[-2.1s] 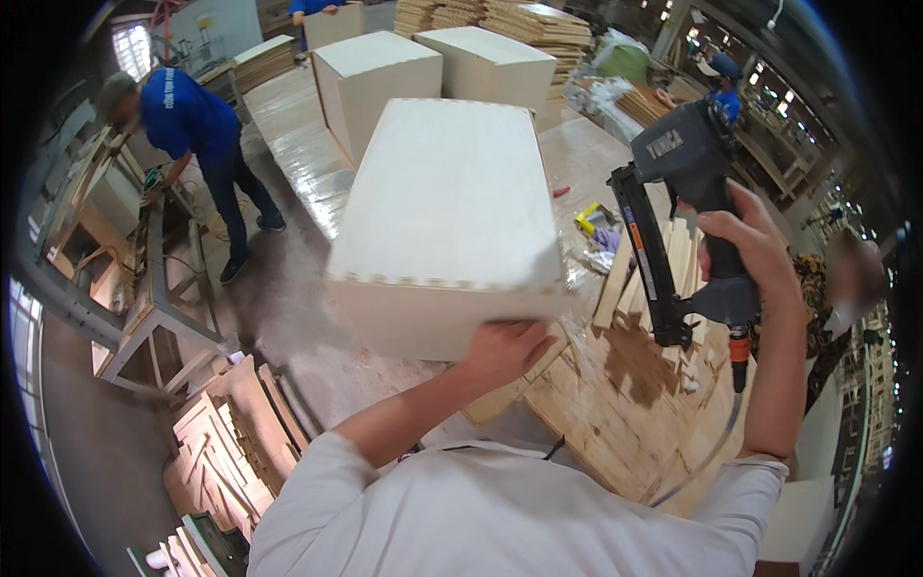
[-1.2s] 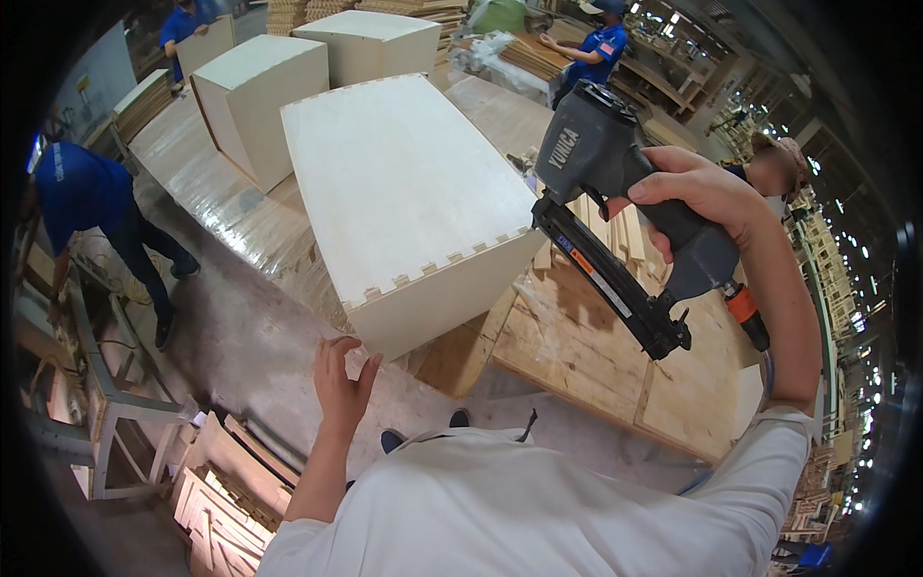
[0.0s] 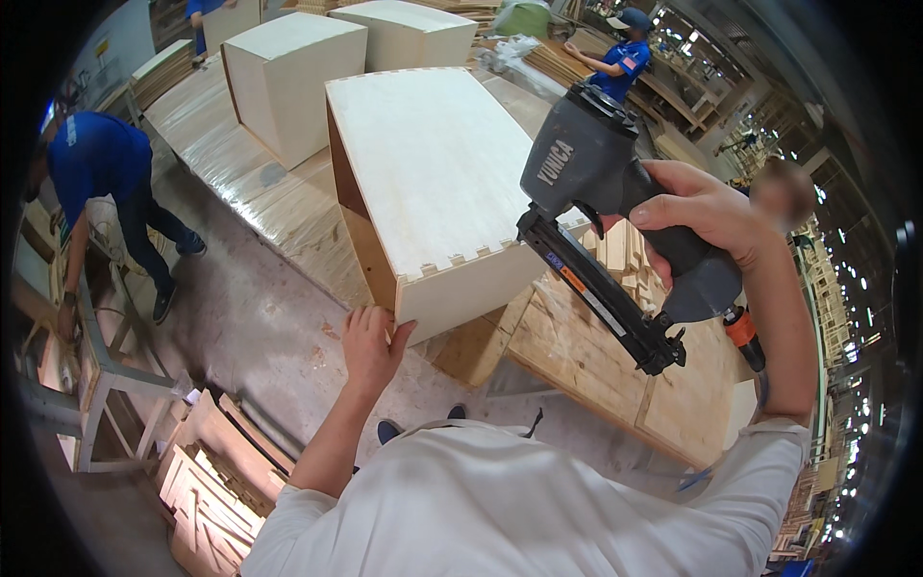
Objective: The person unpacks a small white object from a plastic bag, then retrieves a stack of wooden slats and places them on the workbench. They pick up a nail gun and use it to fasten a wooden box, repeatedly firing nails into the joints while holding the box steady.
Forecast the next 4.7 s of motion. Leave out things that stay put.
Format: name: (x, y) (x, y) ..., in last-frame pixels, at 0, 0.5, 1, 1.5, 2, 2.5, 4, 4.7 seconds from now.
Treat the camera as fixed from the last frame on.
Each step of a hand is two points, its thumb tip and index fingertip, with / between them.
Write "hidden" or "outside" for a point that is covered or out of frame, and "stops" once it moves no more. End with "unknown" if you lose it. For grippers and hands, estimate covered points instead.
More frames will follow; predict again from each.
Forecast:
white wooden box: (433, 202) (423, 202) (403, 205) (452, 192) (451, 152) (367, 136) (449, 214) (448, 213)
gray pneumatic nail gun: (620, 219) (570, 217) (529, 230) (650, 336) (603, 360) (608, 358) (673, 321) (686, 243)
left hand: (411, 323)/(394, 322) (412, 321)/(395, 320) (415, 321)/(396, 319) (424, 331)/(416, 323) (409, 189)/(385, 166) (294, 151)/(314, 142) (358, 184)/(384, 175) (356, 191)/(382, 179)
right hand: (639, 216)/(628, 214) (605, 223)/(581, 217) (552, 250)/(543, 240) (657, 340)/(657, 320) (605, 352)/(607, 355) (607, 345)/(609, 350) (686, 310)/(679, 303) (695, 194)/(685, 216)

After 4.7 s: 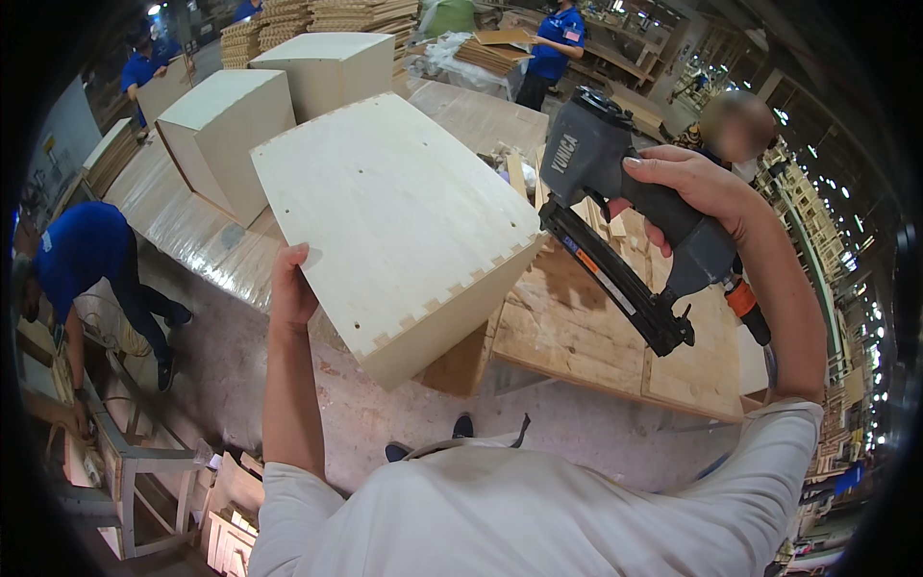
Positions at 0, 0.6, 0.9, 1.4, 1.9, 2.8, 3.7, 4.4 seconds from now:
white wooden box: (399, 238) (397, 239) (388, 240) (382, 240) (375, 242) (405, 234) (325, 208) (339, 208)
gray pneumatic nail gun: (632, 216) (617, 217) (585, 229) (546, 246) (488, 267) (640, 297) (587, 329) (589, 329)
left hand: (300, 245)/(324, 224) (305, 244)/(326, 221) (307, 244)/(322, 222) (308, 241)/(326, 217) (315, 239)/(330, 214) (309, 224)/(335, 217) (352, 177)/(347, 167) (189, 216)/(196, 212)
right hand: (629, 162)/(627, 187) (618, 178)/(614, 196) (593, 198)/(583, 213) (564, 213)/(558, 239) (510, 244)/(510, 268) (662, 281)/(652, 263) (586, 321)/(586, 323) (592, 313)/(593, 318)

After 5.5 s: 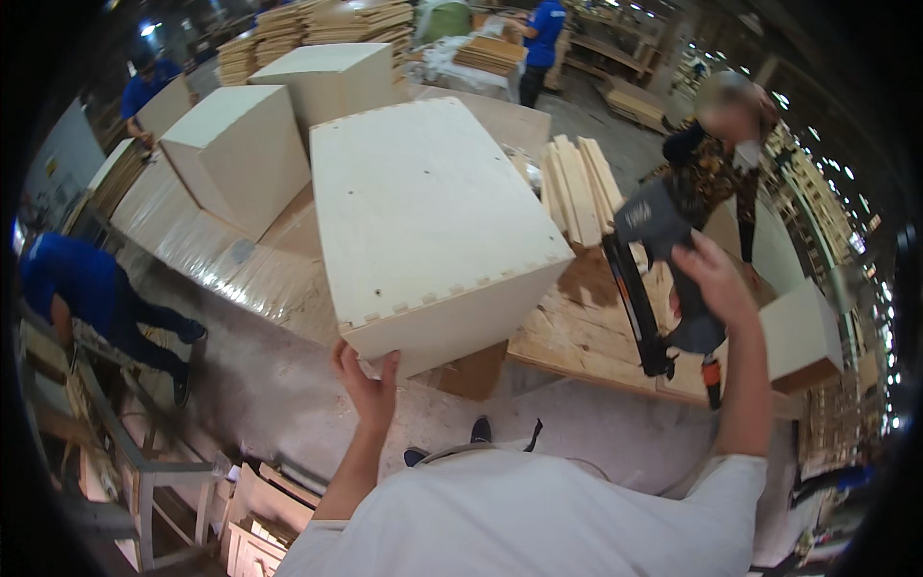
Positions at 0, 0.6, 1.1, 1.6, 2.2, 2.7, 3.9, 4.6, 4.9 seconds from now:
gray pneumatic nail gun: (660, 274) (656, 253) (638, 243) (599, 248) (550, 248) (554, 252) (639, 250) (617, 321) (615, 332)
left hand: (397, 356)/(358, 340) (397, 351)/(376, 339) (400, 350)/(376, 345) (403, 350)/(377, 343) (404, 350)/(378, 347) (408, 348)/(384, 343) (397, 354)/(378, 351) (316, 196)/(323, 204) (321, 192)/(328, 202)
right hand: (678, 245)/(669, 245) (659, 208)/(661, 230) (635, 202)/(632, 218) (593, 209)/(599, 240) (533, 224)/(548, 251) (531, 228)/(535, 243) (669, 232)/(643, 234) (608, 329)/(625, 312) (593, 341)/(608, 315)

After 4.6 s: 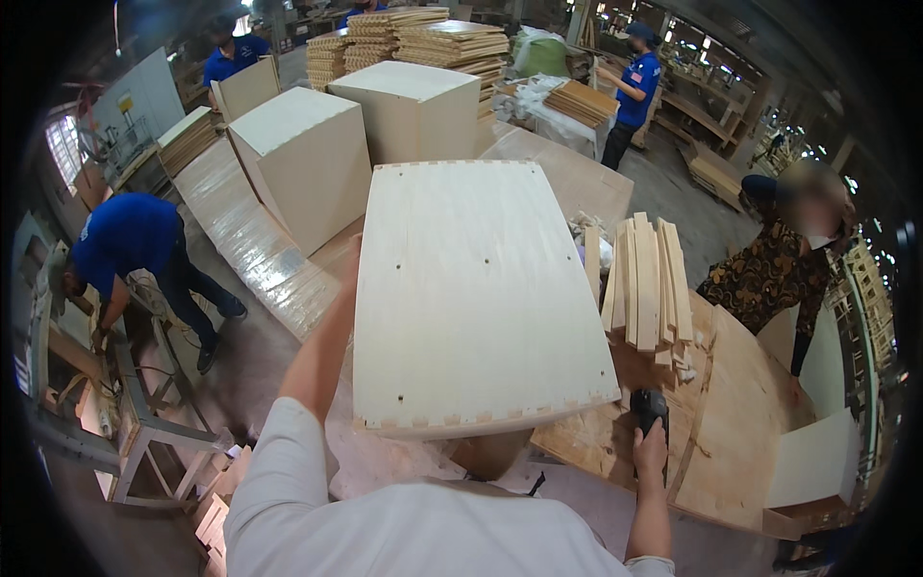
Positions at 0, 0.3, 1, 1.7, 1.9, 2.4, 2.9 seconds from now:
white wooden box: (476, 296) (477, 300) (404, 322) (426, 308) (419, 306) (408, 311) (416, 308)
wooden slat: (593, 263) (593, 263) (593, 263) (605, 271) (594, 264) (665, 261) (669, 280)
left hand: (372, 232)/(378, 241) (378, 227)/(385, 237) (245, 273)/(248, 275) (297, 268)/(287, 275) (305, 263)/(296, 285) (287, 268)/(285, 293) (296, 262)/(297, 283)
right hand: (638, 430)/(660, 416) (620, 442)/(642, 418) (547, 334)/(527, 336) (583, 293)/(591, 278) (588, 294)/(593, 278) (663, 273)/(677, 262) (591, 282)/(590, 282)

